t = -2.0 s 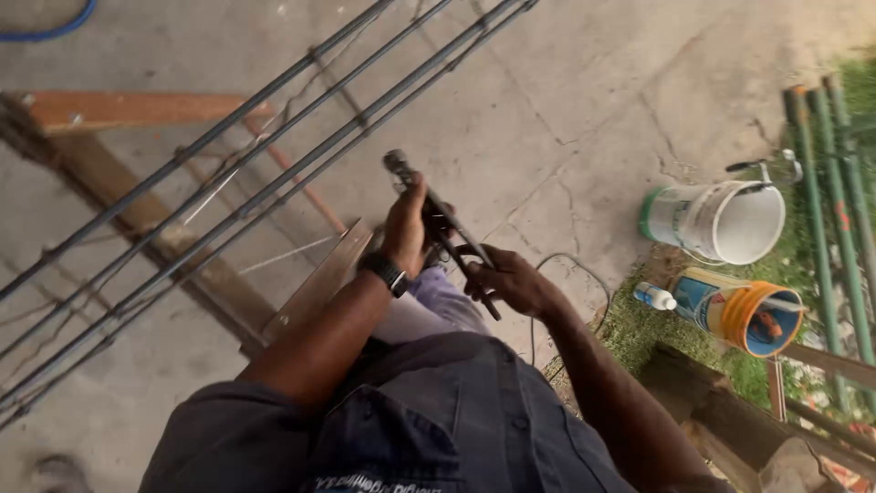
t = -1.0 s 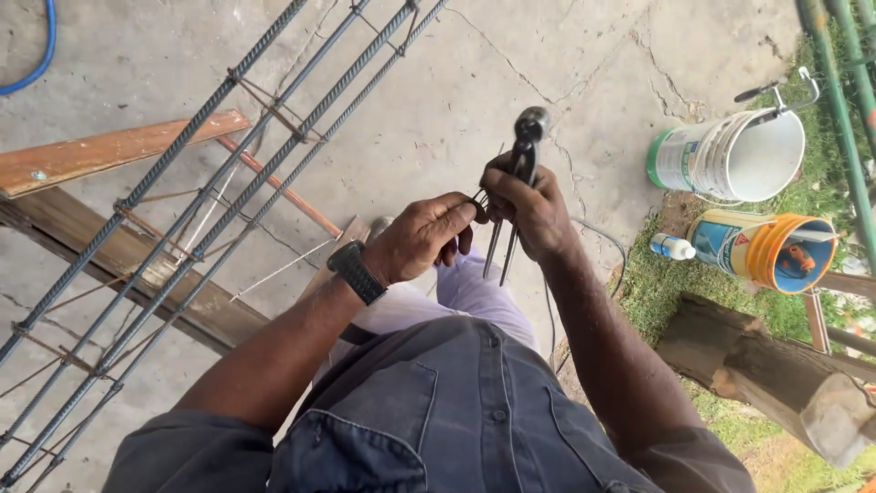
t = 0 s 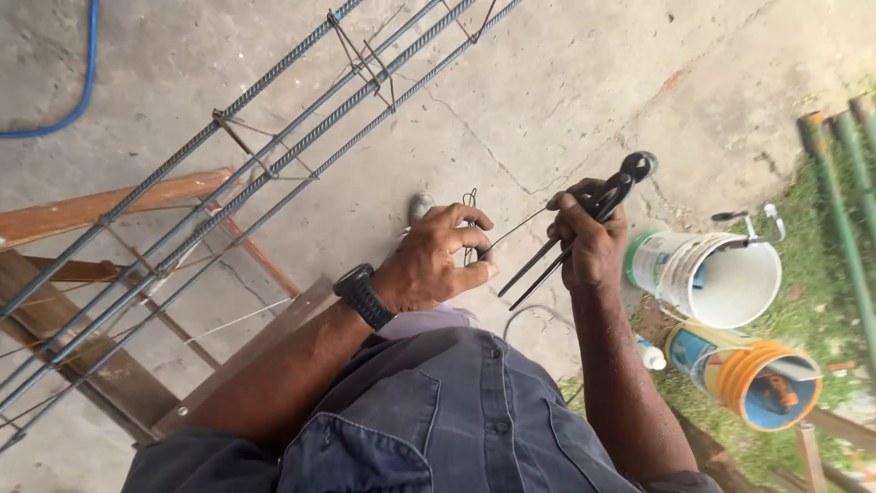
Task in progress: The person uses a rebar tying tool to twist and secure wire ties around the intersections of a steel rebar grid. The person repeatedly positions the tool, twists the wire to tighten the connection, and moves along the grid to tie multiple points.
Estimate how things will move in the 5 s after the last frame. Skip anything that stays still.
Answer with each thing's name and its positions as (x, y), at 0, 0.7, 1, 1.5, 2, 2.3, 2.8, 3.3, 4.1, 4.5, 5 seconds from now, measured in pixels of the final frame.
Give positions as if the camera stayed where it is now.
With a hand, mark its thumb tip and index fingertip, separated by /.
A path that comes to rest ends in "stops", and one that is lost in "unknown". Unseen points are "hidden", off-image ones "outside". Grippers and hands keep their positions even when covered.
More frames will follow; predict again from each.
long-handled steel tying pincers: (589, 219) (585, 29) outside outside (573, 20) (502, 50) (473, 77) (450, 117) (478, 97) (465, 14) (376, 14)
bundle of thin tie wire: (479, 242) (442, 93) (404, 33) (530, 98) (519, 180) (464, 190) (429, 203) (365, 218) (374, 101) (386, 76) (391, 78)
left hand: (488, 269)/(486, 256) (408, 49)/(449, 73) outside/(410, 19) (518, 112)/(513, 110) (516, 198)/(516, 200) (463, 201)/(471, 211) (427, 209)/(438, 226) (366, 218)/(380, 225) (379, 121)/(374, 98) (400, 84)/(377, 71) (398, 77)/(389, 72)
right hand: (564, 194)/(573, 191) (562, 24)/(559, 18) outside outside (543, 52)/(545, 47) (473, 73)/(476, 72) (440, 108)/(446, 108) (440, 143)/(463, 132) (437, 97)/(453, 109) (420, 3)/(424, 31) outside/(335, 26)

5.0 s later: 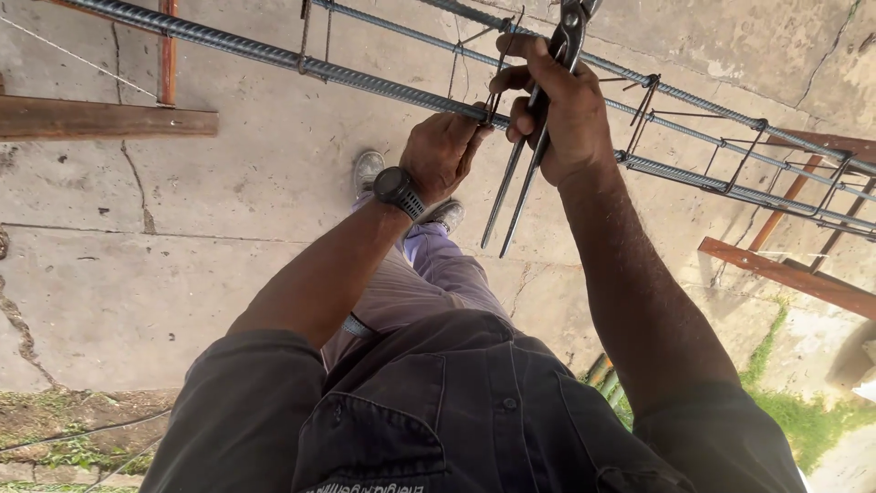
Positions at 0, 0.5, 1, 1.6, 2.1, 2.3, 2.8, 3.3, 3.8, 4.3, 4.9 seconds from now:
long-handled steel tying pincers: (543, 103) (524, 180) (520, 152) (550, 188) (534, 147) (535, 148) (519, 163) (511, 155) (511, 142) (505, 139) (506, 132)
bundle of thin tie wire: (482, 120) (479, 128) (483, 128) (486, 125) (484, 116) (485, 115) (484, 120) (476, 120) (465, 147) (486, 134) (437, 225)
left hand: (487, 128)/(485, 114) (489, 124)/(482, 108) (487, 126)/(480, 111) (492, 121)/(477, 118) (488, 114)/(473, 122) (485, 115)/(472, 122) (489, 115)/(470, 127) (481, 124)/(464, 141) (465, 165)/(457, 121) (480, 154)/(465, 153) (481, 151)/(481, 149)
right hand: (538, 39)/(505, 56) (491, 160)/(493, 151) (498, 146)/(498, 150) (518, 165)/(524, 149) (510, 113)/(505, 120) (524, 100)/(507, 96) (531, 96)/(509, 99) (482, 117)/(490, 112) (481, 110)/(493, 118) (490, 124)/(500, 129) (488, 121)/(491, 127)

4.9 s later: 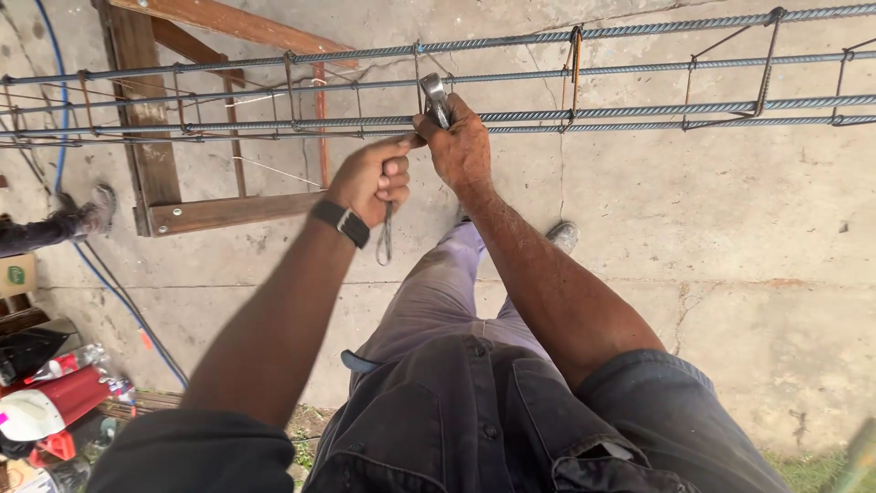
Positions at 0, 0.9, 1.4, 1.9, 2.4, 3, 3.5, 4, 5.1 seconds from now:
long-handled steel tying pincers: (442, 123) (458, 243) (417, 231) (411, 224) (437, 184) (416, 208) (438, 200) (434, 204) (439, 247)
bundle of thin tie wire: (389, 212) (383, 203) (392, 205) (398, 207) (416, 177) (416, 224) (436, 197) (422, 237) (471, 235)
left hand: (412, 144)/(415, 143) (402, 150)/(424, 140) (410, 147)/(428, 143) (415, 146)/(433, 146) (441, 195)/(427, 166) (427, 179)/(423, 200) (466, 200)/(444, 207) (457, 212)/(441, 207) (474, 167)/(468, 207)
right hand: (417, 119)/(426, 124) (440, 268)/(451, 264) (403, 253)/(422, 232) (399, 238)/(403, 239) (418, 232)/(428, 233) (391, 278)/(401, 284) (425, 284)/(441, 288) (423, 273)/(430, 289) (380, 326)/(419, 270)

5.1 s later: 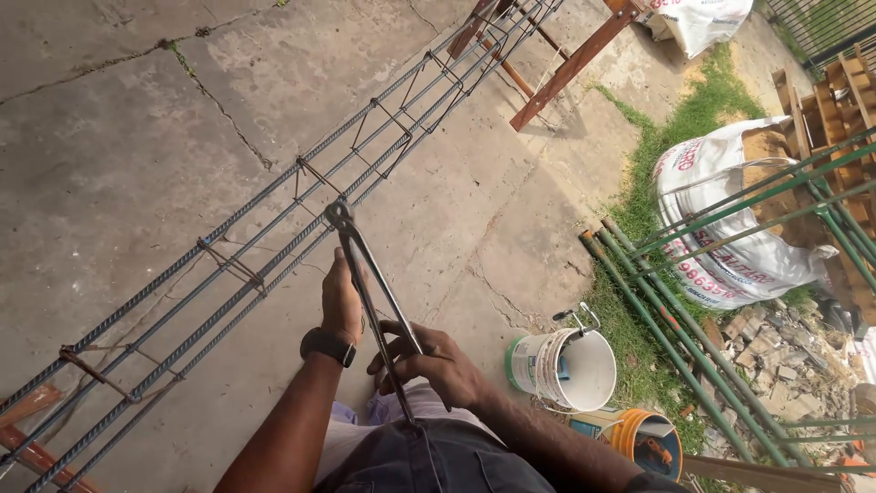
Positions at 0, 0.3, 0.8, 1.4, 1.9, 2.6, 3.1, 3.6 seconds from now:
long-handled steel tying pincers: (375, 288) (439, 291) (445, 305) (461, 254) (503, 186) (489, 167) (488, 160) (490, 127)
bundle of thin tie wire: (374, 283) (384, 268) (398, 337) (415, 307) (467, 232) (454, 217) (438, 230) (486, 184)
left hand: (332, 250)/(352, 277) (381, 263)/(394, 292) (415, 303)/(427, 315) (436, 262)/(433, 290) (471, 223)/(459, 226) (462, 228)/(470, 218) (436, 230)/(445, 252) (487, 191)/(495, 193)
right hand: (402, 368)/(376, 325) (410, 301)/(410, 296) (419, 277)/(420, 287) (435, 253)/(440, 262) (478, 178)/(481, 187) (468, 140)/(475, 146) (462, 141)/(473, 149) (464, 118)/(467, 125)

